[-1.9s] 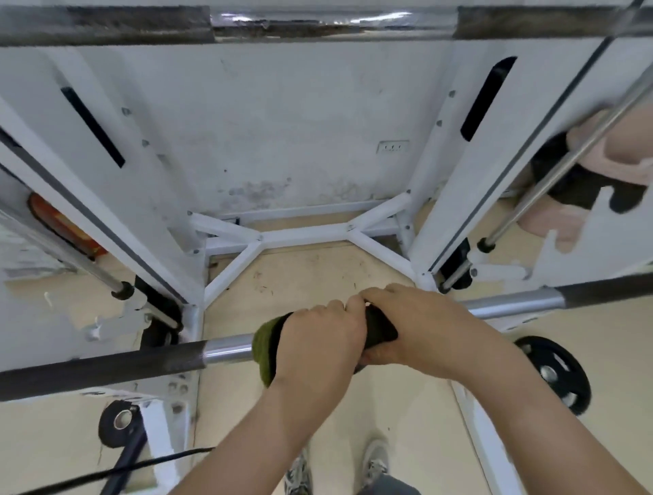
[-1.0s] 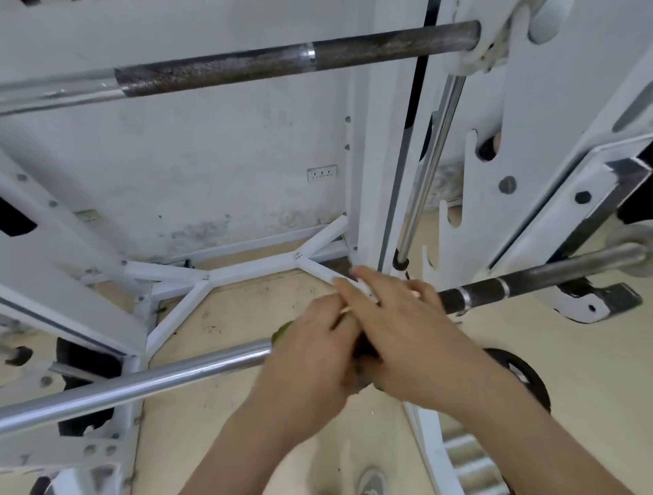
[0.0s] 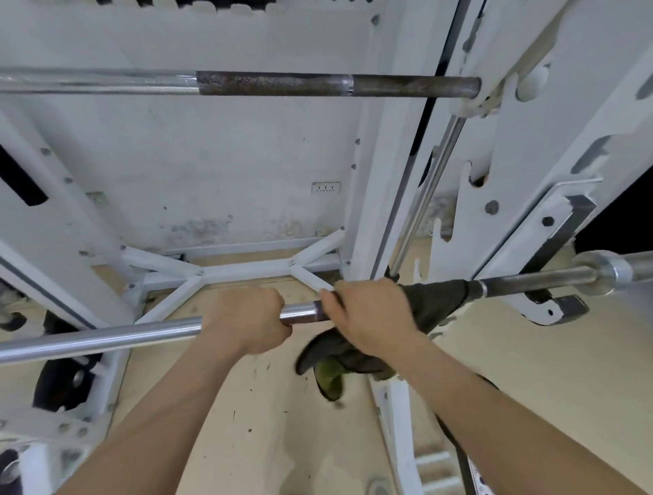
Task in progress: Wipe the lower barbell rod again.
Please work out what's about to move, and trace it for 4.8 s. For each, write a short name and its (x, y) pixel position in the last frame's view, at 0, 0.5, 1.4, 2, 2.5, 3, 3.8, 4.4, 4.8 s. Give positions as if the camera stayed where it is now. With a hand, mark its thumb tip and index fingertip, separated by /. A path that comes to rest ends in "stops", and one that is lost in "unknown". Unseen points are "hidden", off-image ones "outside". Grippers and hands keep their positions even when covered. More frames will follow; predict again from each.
green and dark gray cleaning cloth: (393, 327) (421, 315) (473, 309) (396, 340) (429, 317) (454, 310) (433, 305) (414, 325) (429, 318)
left hand: (283, 318)/(270, 322) (263, 328)/(266, 326) (476, 313)/(472, 272) (395, 317)/(382, 303) (497, 280)/(473, 278) (546, 271)/(512, 281) (501, 291)/(501, 284) (505, 299)/(485, 279) (389, 302)/(368, 284)
right hand: (326, 290)/(347, 311) (325, 293)/(321, 291) (479, 288)/(485, 294) (477, 299)/(468, 284) (557, 271)/(546, 271) (543, 262)/(544, 266) (535, 263)/(547, 267) (542, 267)/(546, 274) (451, 298)/(437, 275)

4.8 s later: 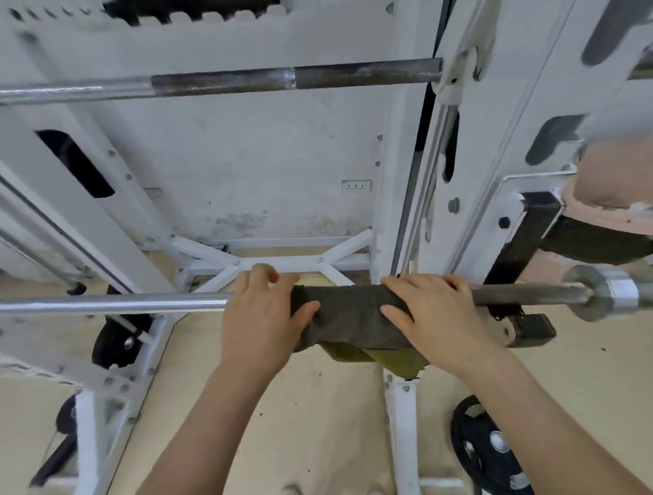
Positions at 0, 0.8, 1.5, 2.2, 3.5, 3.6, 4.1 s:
green and dark gray cleaning cloth: (357, 322) (351, 357) (344, 430) (332, 330) (311, 327) (333, 326) (440, 278)
left hand: (314, 299)/(300, 279) (277, 391)/(277, 376) (236, 458)/(250, 478) (226, 293)/(239, 276) (216, 287)/(224, 276) (222, 287)/(228, 283) (434, 301)/(433, 242)
right hand: (381, 302)/(380, 276) (428, 345)/(444, 317) (438, 488)/(430, 482) (377, 273)/(386, 234) (322, 313)/(323, 278) (360, 314)/(349, 280) (453, 250)/(443, 247)

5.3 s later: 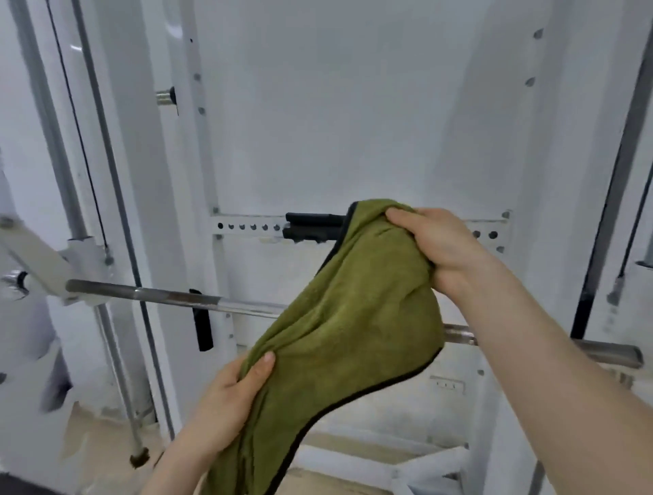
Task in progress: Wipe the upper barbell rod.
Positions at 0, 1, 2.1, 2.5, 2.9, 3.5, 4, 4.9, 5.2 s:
green and dark gray cleaning cloth: (342, 327) (341, 359) (238, 327) (254, 360) (177, 319) (191, 334) (108, 313) (105, 321) (104, 325)
left hand: (279, 341)/(295, 350) (351, 335)/(352, 280) (252, 311)/(239, 306) (283, 317)/(283, 306) (192, 301)/(185, 295) (203, 310)/(198, 300) (123, 297)/(110, 290) (69, 300)/(90, 269) (63, 302)/(74, 271)
right hand: (383, 215)/(374, 222) (363, 323)/(361, 322) (350, 330)/(358, 316) (276, 311)/(278, 284) (205, 306)/(214, 289) (215, 298)/(212, 283) (131, 293)/(136, 283) (119, 289)/(125, 285) (93, 281)/(92, 287)

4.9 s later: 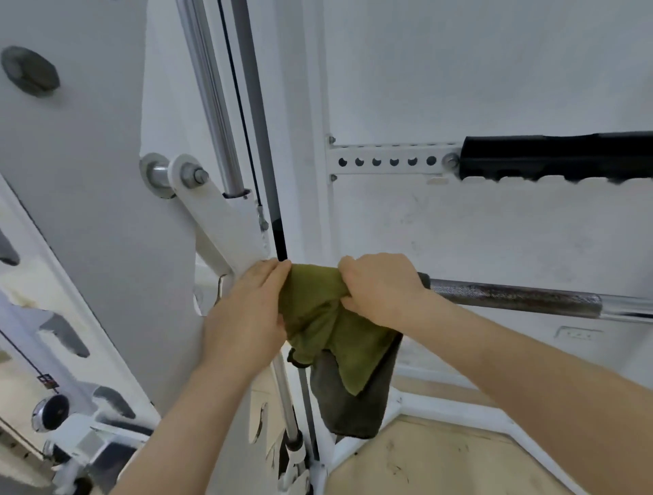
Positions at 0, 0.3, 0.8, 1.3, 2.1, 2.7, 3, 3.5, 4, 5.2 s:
green and dark gray cleaning cloth: (342, 337) (327, 338) (409, 331) (303, 315) (328, 323) (564, 347) outside (482, 337) outside outside
left hand: (271, 306)/(287, 252) (269, 311)/(264, 256) (398, 306)/(399, 282) (318, 289)/(319, 280) (348, 294)/(342, 284) (542, 307)/(547, 300) (634, 316)/(645, 313) (476, 305)/(477, 293) outside outside
right hand: (340, 280)/(351, 275) (283, 268)/(280, 276) (421, 291)/(440, 285) (344, 271)/(337, 275) (364, 277)/(358, 267) (599, 295)/(585, 295) outside (506, 305)/(513, 297) outside outside

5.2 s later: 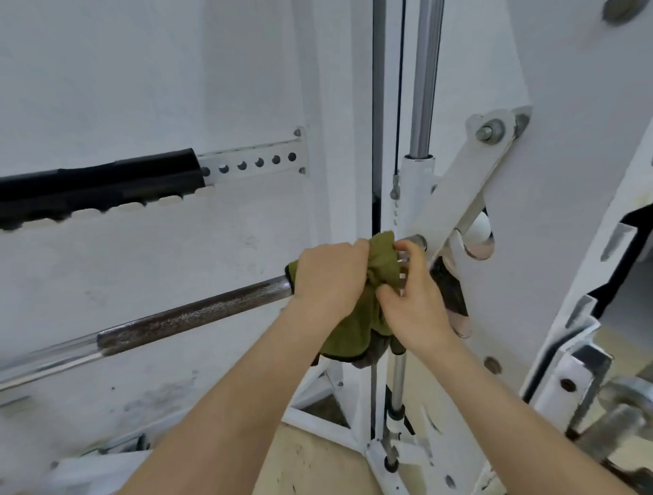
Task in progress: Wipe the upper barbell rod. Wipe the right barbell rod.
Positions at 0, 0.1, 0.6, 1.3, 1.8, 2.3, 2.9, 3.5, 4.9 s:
green and dark gray cleaning cloth: (359, 306) (319, 311) (309, 328) (383, 289) (409, 288) (590, 412) outside outside (547, 208)
left hand: (350, 258)/(352, 253) (300, 276)/(302, 269) (335, 274)/(323, 272) (396, 256)/(400, 229) (423, 343)/(426, 318) (538, 380)/(557, 330) outside outside (584, 216)/(579, 193)
right hand: (382, 285)/(388, 243) (343, 290)/(355, 242) (379, 344)/(386, 281) (420, 266)/(404, 265) (409, 283)/(398, 273) (625, 434)/(628, 451) outside outside/(647, 46) (498, 197)/(492, 210)

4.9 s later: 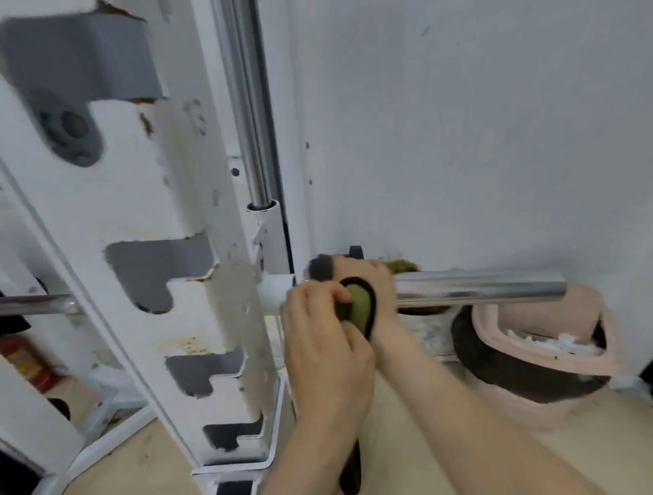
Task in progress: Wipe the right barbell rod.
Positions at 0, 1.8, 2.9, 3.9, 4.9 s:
green and dark gray cleaning cloth: (357, 301) (365, 307) (432, 306) (399, 310) (486, 326)
left hand: (336, 330)/(345, 298) (321, 287)/(337, 258) (340, 329)/(311, 268) (315, 317)/(312, 275) (341, 344)/(337, 280)
right hand: (333, 269)/(335, 281) (370, 310)/(377, 295) (332, 283)/(343, 292) (305, 285)/(313, 274) (455, 285)/(454, 291)

